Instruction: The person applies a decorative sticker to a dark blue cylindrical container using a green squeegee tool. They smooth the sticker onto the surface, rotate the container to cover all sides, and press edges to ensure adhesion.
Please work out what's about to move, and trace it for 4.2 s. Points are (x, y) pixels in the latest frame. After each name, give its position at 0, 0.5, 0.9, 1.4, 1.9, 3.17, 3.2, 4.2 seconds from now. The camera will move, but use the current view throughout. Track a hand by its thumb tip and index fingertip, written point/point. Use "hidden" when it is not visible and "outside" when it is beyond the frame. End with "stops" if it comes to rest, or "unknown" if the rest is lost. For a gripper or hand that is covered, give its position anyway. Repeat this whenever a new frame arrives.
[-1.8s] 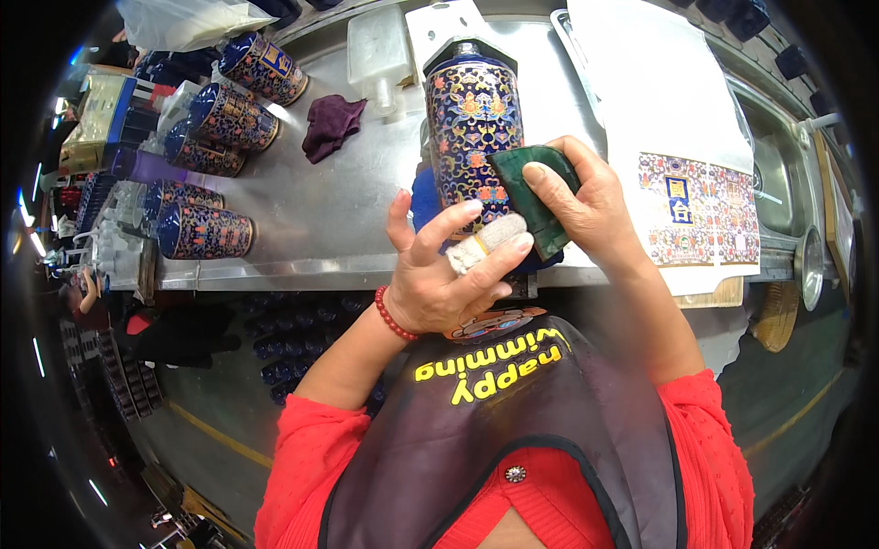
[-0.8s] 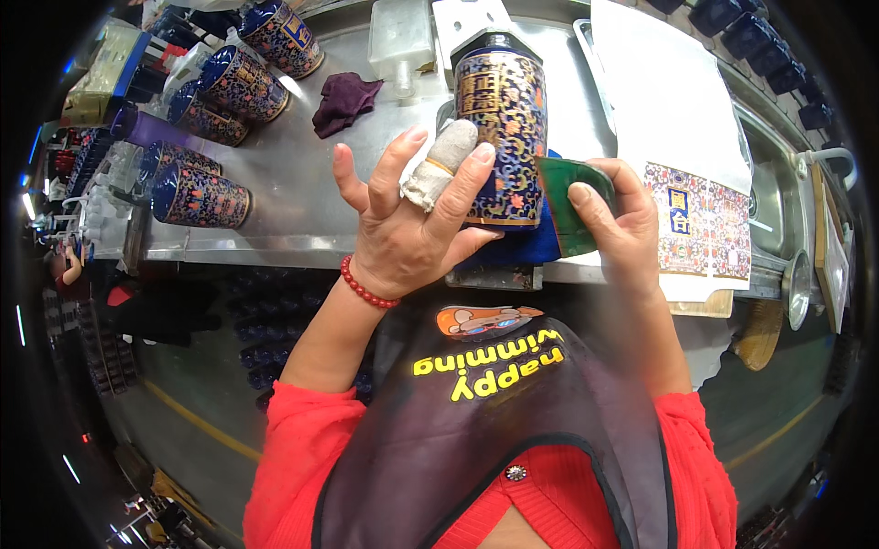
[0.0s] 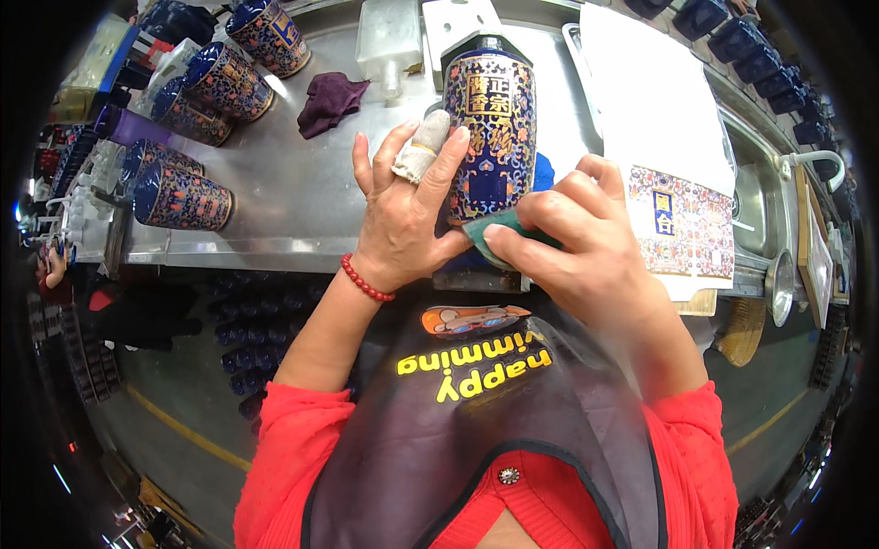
green squeegee: (497, 233) (513, 269) (517, 263) (534, 230) (547, 228) (560, 238) (560, 238) hidden
left hand: (474, 223)/(465, 135) (483, 231)/(455, 130) (488, 230)/(456, 128) (462, 213)/(444, 134) (495, 272)/(516, 230) (486, 231)/(466, 158) (486, 231)/(466, 158) (469, 248)/(488, 222)
right hand: (525, 262)/(508, 246) (531, 274)/(518, 262) (536, 268)/(529, 257) (526, 229)/(532, 212) (543, 209)/(544, 201) (536, 253)/(512, 224) (535, 254)/(512, 224) (537, 244)/(520, 213)

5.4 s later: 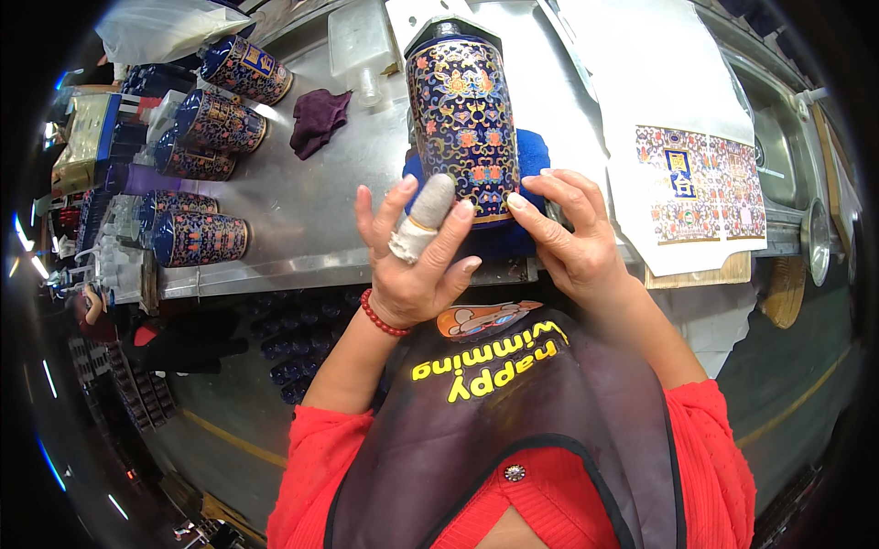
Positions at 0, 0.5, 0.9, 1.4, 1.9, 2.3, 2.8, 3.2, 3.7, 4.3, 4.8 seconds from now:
green squeegee: hidden hidden hidden (560, 194) (538, 94) (535, 87) (531, 79) (529, 72) (473, 157) (487, 166) (492, 35)
left hand: (477, 255)/(474, 211) (471, 260)/(471, 221) (467, 265)/(466, 228) (475, 259)/(503, 247) (482, 229)/(480, 166) (447, 108)/(443, 58) (475, 125)/(458, 51) (486, 144)/(456, 53) (486, 231)/(410, 143) (486, 233)/(410, 144) (494, 237)/(411, 139)
right hand: (544, 229)/(510, 201) (547, 230)/(513, 198) (551, 217)/(527, 179) (544, 205)/(550, 172) (526, 83)/(529, 58) (549, 97)/(517, 44) (544, 104)/(512, 47) (527, 90)/(528, 65) (497, 131)/(498, 116) (504, 152)/(498, 135) (486, 71)/(488, 56)

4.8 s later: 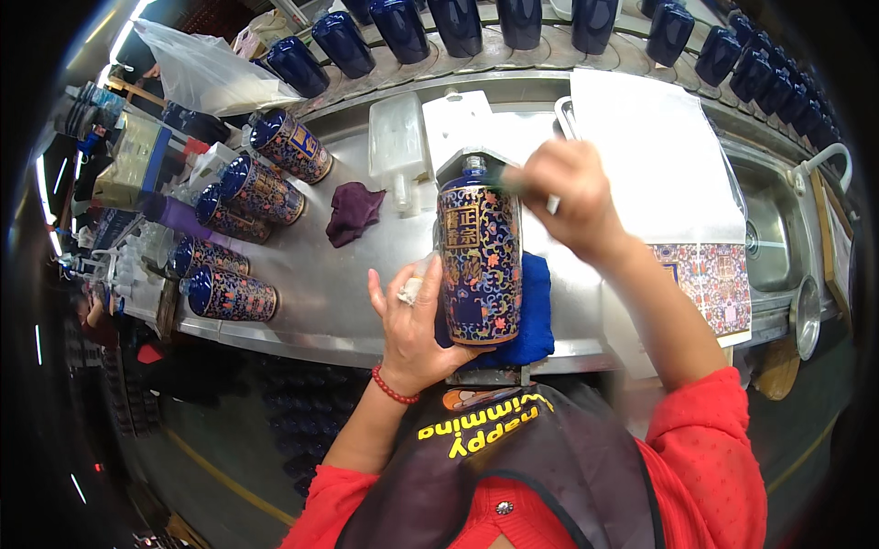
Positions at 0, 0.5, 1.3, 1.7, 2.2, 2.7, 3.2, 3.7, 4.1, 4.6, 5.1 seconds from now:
dark blue bottle with floral sticker: (481, 261) (483, 259) (483, 260) (483, 262) (485, 262) (491, 259) (485, 261) (488, 261) (489, 262) (497, 264) (500, 263)
green squeegee: (511, 180) (531, 208) (567, 226) (518, 205) (501, 152) (482, 339) (556, 218) hidden hidden hidden hidden
left hand: (496, 344)/(436, 257) (479, 336)/(479, 247) (480, 195)/(513, 180) (456, 178)/(473, 175) (426, 190)/(448, 176) (496, 339)/(440, 257) (504, 345)/(439, 254) (504, 346)/(441, 255) (498, 354)/(440, 250) (477, 198)/(474, 180) (462, 183)/(479, 180)
right hand: (503, 213)/(506, 201) (527, 219)/(530, 205) (562, 216)/(564, 211) (517, 205)/(517, 188) (496, 160)/(502, 140) (485, 313)/(466, 302) (544, 230)/(541, 204) (542, 269)/(502, 243) (554, 267)/(511, 245) stops

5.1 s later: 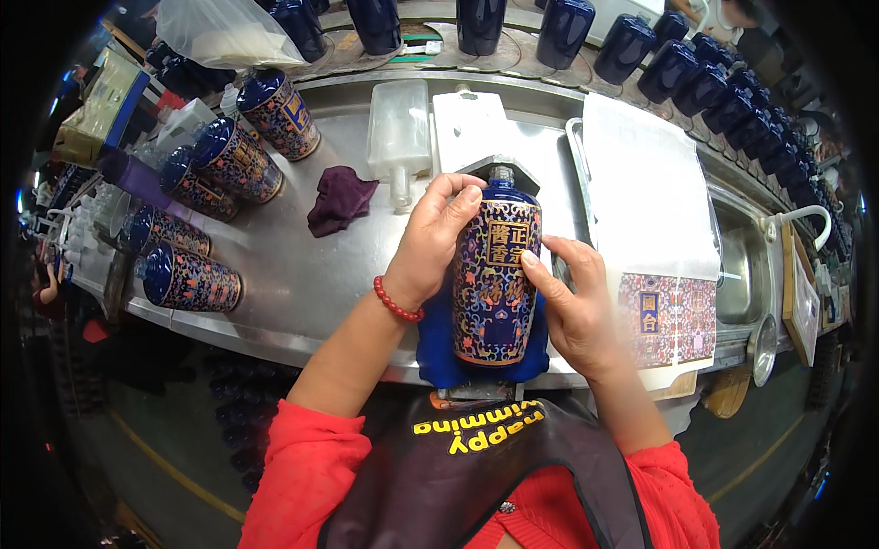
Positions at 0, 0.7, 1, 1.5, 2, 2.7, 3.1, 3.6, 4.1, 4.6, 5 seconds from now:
dark blue bottle with floral sticker: (496, 277) (501, 276) (502, 277) (514, 275) (484, 272) stops
left hand: (473, 190)/(487, 188) (467, 276)/(490, 195) (502, 265)/(520, 201) (477, 370)/(492, 294) (418, 333)/(415, 292) (372, 310)/(373, 276) (376, 318)/(382, 285) (340, 323)/(346, 290) (352, 337)/(358, 299) (358, 336)/(364, 298) (360, 329)/(366, 296)
right hand: (552, 290)/(521, 256) (537, 296)/(531, 259) (548, 312)/(548, 276) (555, 340)/(558, 317) (546, 350)/(546, 323) (542, 369)/(547, 340) (536, 360)/(537, 331) (504, 359)/(497, 330) (503, 357)/(496, 328) stops

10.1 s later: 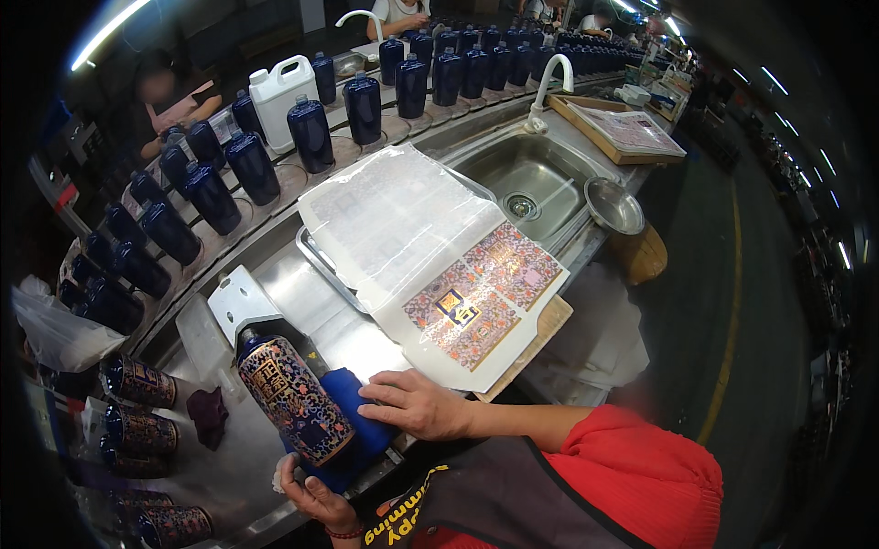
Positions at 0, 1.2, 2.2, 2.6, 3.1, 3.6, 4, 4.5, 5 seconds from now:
dark blue bottle with floral sticker: (294, 398) (285, 405) (267, 407) (283, 405) (277, 408) (285, 403) (274, 411) (280, 408) (289, 404)
green squeegee: hidden (279, 342) (319, 333) (337, 337) (328, 343) stops
left hand: (306, 479)/(291, 456) (346, 447)/(277, 426) (277, 411)/(237, 357) (301, 386)/(276, 332) (283, 418)/(245, 371) (354, 445)/(286, 409) (312, 423)/(253, 371) (294, 405)/(245, 366) (350, 450)/(277, 418)

